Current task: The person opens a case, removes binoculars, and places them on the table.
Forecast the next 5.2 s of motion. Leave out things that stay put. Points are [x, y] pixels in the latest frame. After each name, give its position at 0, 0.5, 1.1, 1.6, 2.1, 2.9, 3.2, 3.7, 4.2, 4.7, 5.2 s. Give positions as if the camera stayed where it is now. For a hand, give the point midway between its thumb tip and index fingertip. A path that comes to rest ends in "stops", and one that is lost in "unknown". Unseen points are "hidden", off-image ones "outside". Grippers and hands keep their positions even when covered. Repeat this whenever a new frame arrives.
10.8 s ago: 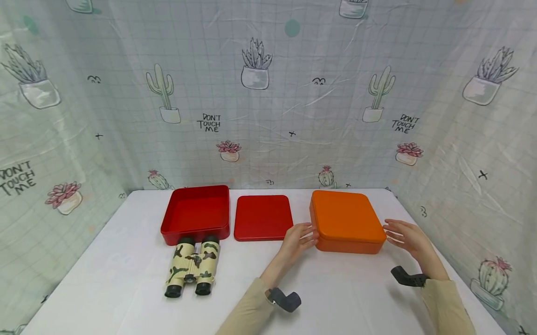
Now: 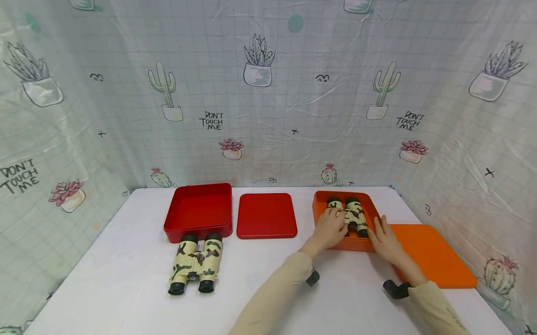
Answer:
camouflage binoculars: [347, 217] [347, 217] [347, 216] [347, 216] [344, 217] [343, 219] [341, 218] [342, 216] [340, 214] [339, 211] [335, 209]

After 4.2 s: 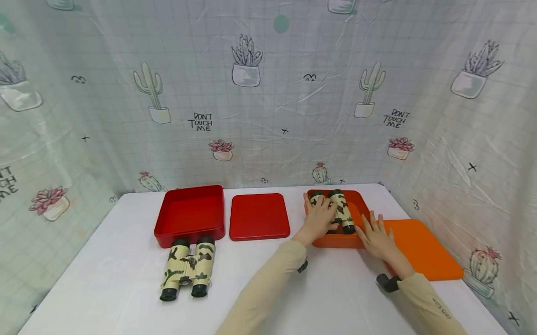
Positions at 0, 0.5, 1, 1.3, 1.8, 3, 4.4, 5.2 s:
camouflage binoculars: [331, 212] [331, 210] [327, 207] [327, 208] [323, 214] [304, 248] [297, 261] hidden
left hand: [337, 216] [338, 213] [332, 211] [332, 212] [327, 218] [307, 251] [300, 265] unknown

